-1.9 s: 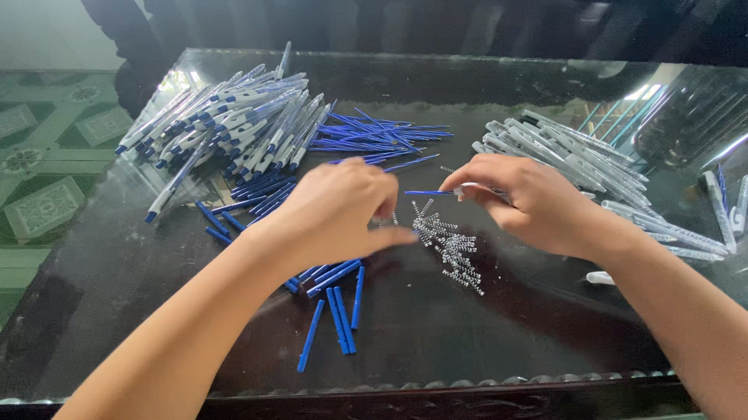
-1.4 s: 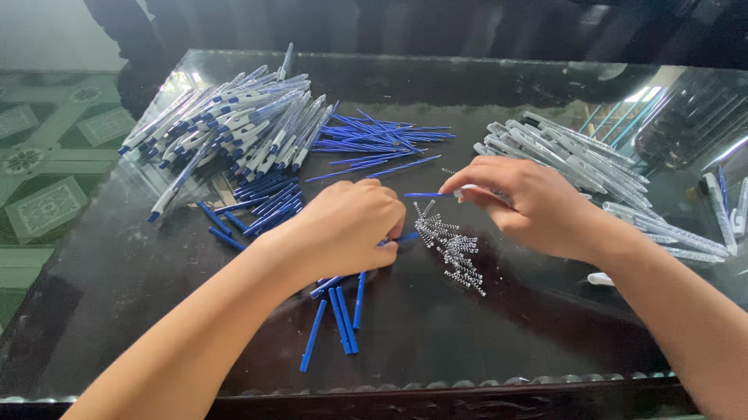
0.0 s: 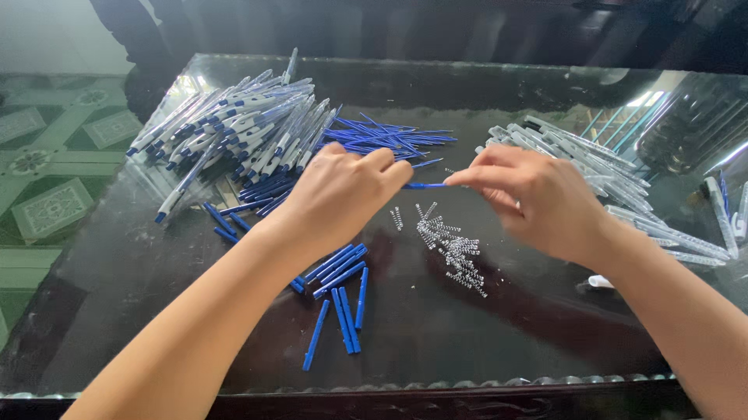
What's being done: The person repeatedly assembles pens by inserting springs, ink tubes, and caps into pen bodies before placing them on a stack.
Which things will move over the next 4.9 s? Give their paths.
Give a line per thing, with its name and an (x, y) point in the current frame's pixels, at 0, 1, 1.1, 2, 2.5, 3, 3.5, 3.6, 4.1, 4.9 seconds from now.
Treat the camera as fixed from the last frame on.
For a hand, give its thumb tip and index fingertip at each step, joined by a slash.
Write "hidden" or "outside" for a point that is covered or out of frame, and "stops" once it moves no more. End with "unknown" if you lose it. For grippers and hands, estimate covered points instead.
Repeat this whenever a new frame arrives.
clear and white pen body: (491, 190) (466, 211) (466, 212) (461, 208) (270, 116) (340, 155) stops
blue pen cap: (407, 186) (421, 205) (420, 205) (416, 208) (364, 196) (304, 183) stops
clear and white pen body: hidden hidden hidden hidden hidden (518, 168) (482, 216) (480, 216) (474, 214) (478, 198)
small metal spring: hidden hidden hidden hidden hidden hidden hidden hidden (428, 223) (433, 191)
left hand: (344, 191)/(382, 190) (431, 206)/(398, 210) (429, 211)/(399, 215) (432, 221)/(418, 217) (240, 116)/(226, 120) (298, 161)/(289, 132) (407, 220)/(406, 204) (425, 233)/(421, 209) (421, 228)/(408, 223) (421, 200)/(423, 193)
right hand: (497, 190)/(449, 185) (451, 214)/(427, 196) (452, 216)/(428, 198) (444, 219)/(427, 193) (503, 185)/(505, 152) (509, 179)/(508, 157) (449, 233)/(454, 219) (458, 232)/(462, 225) (454, 227)/(457, 223) (454, 192)/(439, 199)

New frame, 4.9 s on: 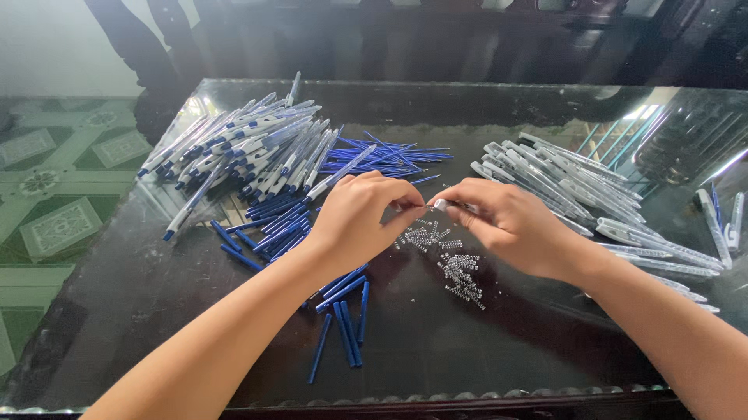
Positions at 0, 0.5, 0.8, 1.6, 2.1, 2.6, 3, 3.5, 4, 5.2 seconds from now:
clear and white pen body: (472, 211) (473, 213) (471, 214) (478, 201) (480, 194) (475, 205) (473, 222) (476, 211) (477, 214) (471, 220)
thin blue ink tube: hidden hidden hidden hidden (382, 181) (421, 195) (430, 213) (422, 194) (433, 203) (415, 210)
left hand: (417, 214)/(419, 207) (419, 202)/(422, 197) (421, 202)/(424, 201) (378, 189)/(370, 182) (354, 192)/(348, 200) (383, 192)/(390, 199) (401, 198)/(405, 206) (399, 183)/(391, 190) (404, 196)/(399, 186) (373, 225)/(370, 215)
right hand: (449, 205)/(435, 213) (447, 209)/(432, 209) (443, 210)/(427, 211) (463, 196)/(433, 161) (463, 199)/(445, 171) (457, 209)/(435, 195) (449, 221)/(431, 214) (457, 209)/(433, 198) (458, 212)/(433, 204) (454, 213)/(428, 209)

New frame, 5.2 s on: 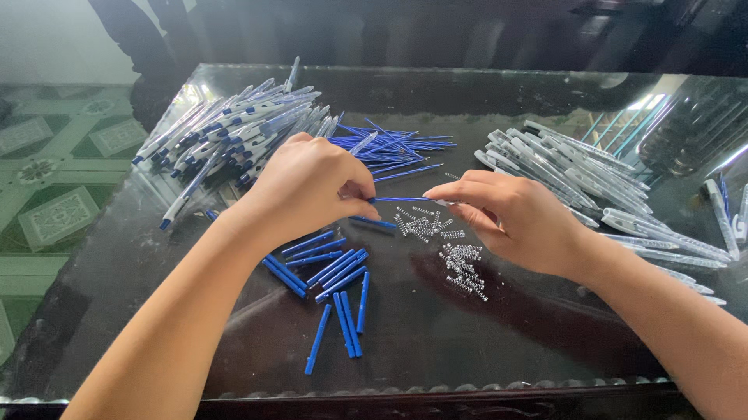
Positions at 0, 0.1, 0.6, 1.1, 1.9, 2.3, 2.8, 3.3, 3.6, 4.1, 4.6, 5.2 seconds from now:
clear and white pen body: (475, 210) (475, 210) (461, 217) (471, 191) (454, 209) (458, 216) (459, 220) (462, 206) (465, 194) (291, 88) (275, 109) hidden
blue pen cap: (365, 199) (366, 198) (403, 210) (423, 182) (416, 204) (417, 208) (418, 213) (416, 195) (415, 183) hidden hidden hidden
left hand: (374, 216)/(371, 205) (373, 213)/(373, 203) (424, 228)/(414, 215) (399, 187)/(414, 176) (401, 208)/(388, 215) (398, 197)/(379, 223) (424, 225)/(398, 219) (422, 186)/(393, 222) (427, 194)/(416, 192) (264, 87)/(266, 84) (270, 119)/(256, 111) (403, 201)/(393, 197)
right hand: (458, 203)/(431, 199) (459, 202)/(430, 199) (441, 221)/(423, 201) (456, 197)/(443, 177) (453, 225)/(430, 184) (454, 234)/(423, 192) (455, 234)/(426, 193) (461, 217)/(434, 181) (466, 212)/(440, 187) (497, 181)/(496, 136) (508, 182)/(513, 167) (489, 167)/(478, 154)

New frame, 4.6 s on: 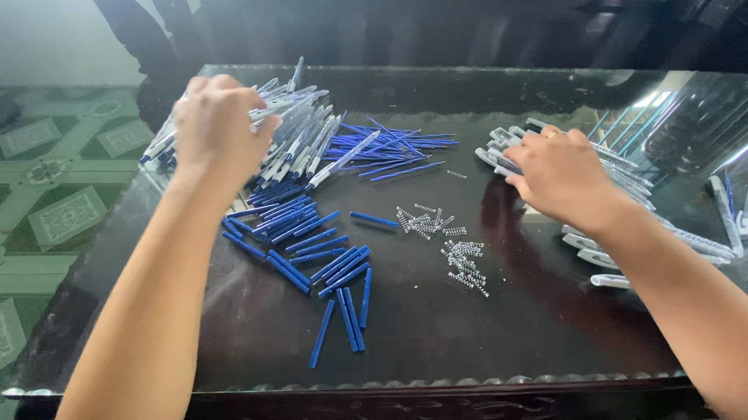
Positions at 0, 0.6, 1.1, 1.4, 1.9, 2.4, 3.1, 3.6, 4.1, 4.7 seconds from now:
clear and white pen body: hidden (502, 169) (479, 185) (467, 194) (485, 190) (484, 194) (498, 172) (501, 169) (504, 158) (502, 160)
small metal spring: hidden hidden hidden (439, 211) (445, 191) (443, 192) hidden hidden hidden hidden
thin blue ink tube: (408, 171) (408, 171) (408, 171) (408, 171) (408, 171) (408, 171) (408, 171) (403, 176) (422, 131) (423, 142)
left hand: (275, 118)/(261, 110) (406, 199)/(397, 194) (406, 201)/(396, 200) (436, 206)/(427, 199) (438, 196)/(436, 195) (434, 197)/(433, 196) (374, 185)/(368, 180) (364, 179)/(358, 183) (365, 139)/(347, 142) (359, 128)/(343, 149)
right hand: (511, 179)/(517, 165) (492, 164)/(481, 151) (468, 186)/(472, 178) (449, 196)/(446, 187) (452, 198)/(444, 173) (455, 200)/(443, 183) (487, 147)/(468, 144) (486, 153)/(461, 154) (485, 154)/(467, 130) (492, 148)/(463, 143)

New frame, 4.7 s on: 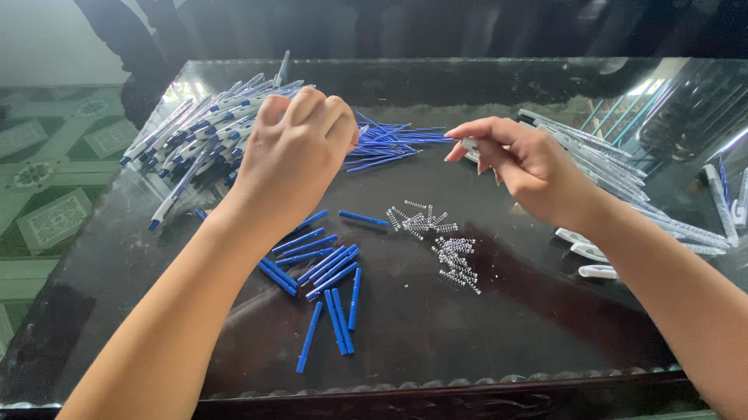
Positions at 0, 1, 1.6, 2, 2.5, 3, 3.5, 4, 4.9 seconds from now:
clear and white pen body: (493, 155) (482, 188) (487, 187) (487, 184) (476, 188) (457, 202) (452, 209) (447, 213) (257, 114)
thin blue ink tube: (407, 140) (426, 183) (419, 182) (421, 180) hidden hidden hidden hidden hidden
blue pen cap: (363, 218) (373, 227) (376, 181) (380, 178) (420, 187) (419, 197) (417, 207) hidden hidden
left hand: (343, 125)/(328, 148) (373, 227)/(358, 196) (357, 178)/(343, 182) (364, 181)/(352, 178) (396, 198)/(390, 196) (424, 205)/(418, 213) (431, 214)/(392, 221) (423, 221)/(401, 227) (255, 128)/(219, 115)
right hand: (482, 143)/(453, 138) (470, 188)/(436, 186) (462, 187)/(440, 186) (462, 184)/(440, 183) (454, 198)/(433, 175) (446, 203)/(439, 195) (445, 213)/(422, 191) (457, 219)/(412, 197) (501, 169)/(491, 150)

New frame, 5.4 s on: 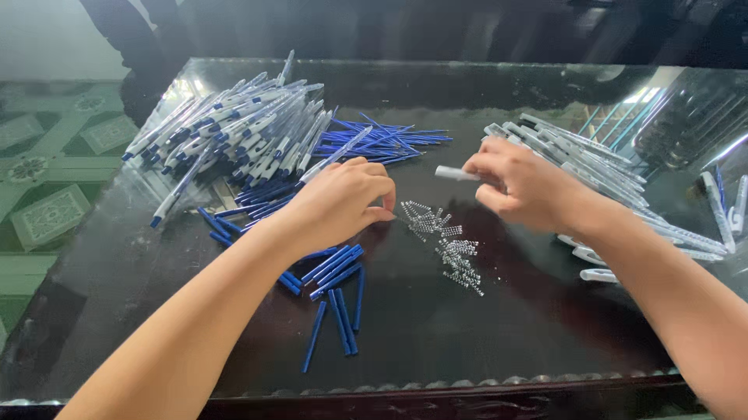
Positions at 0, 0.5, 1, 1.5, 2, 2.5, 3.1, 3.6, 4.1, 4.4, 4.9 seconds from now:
clear and white pen body: (479, 177) (468, 203) (467, 187) (470, 180) (486, 170) (486, 173) (479, 183) (481, 193) (485, 190) (482, 193) (482, 201)
small metal spring: (399, 218) (410, 199) (418, 174) hidden hidden hidden hidden hidden hidden hidden hidden
thin blue ink tube: hidden hidden hidden hidden (399, 162) (405, 163) (410, 164) (421, 179) (434, 180) (428, 183) (423, 192)
blue pen cap: hidden hidden hidden hidden hidden hidden hidden hidden (289, 200) (351, 178) (388, 192)
left hand: (391, 221)/(381, 211) (395, 198)/(389, 196) (407, 169)/(404, 162) (362, 167)/(355, 164) (352, 166)/(347, 161) (331, 146)/(343, 164) (357, 147)/(360, 166) (400, 177)/(382, 160) (286, 212)/(254, 189) (358, 194)/(340, 192) (390, 205)/(385, 199)
right hand: (485, 192)/(487, 189) (454, 205)/(457, 217) (457, 192)/(440, 189) (462, 184)/(441, 181) (480, 174)/(454, 166) (475, 173)/(449, 165) (473, 185)/(427, 161) (482, 204)/(426, 178) (464, 200)/(433, 181) (458, 199)/(427, 182) (459, 205)/(421, 187)

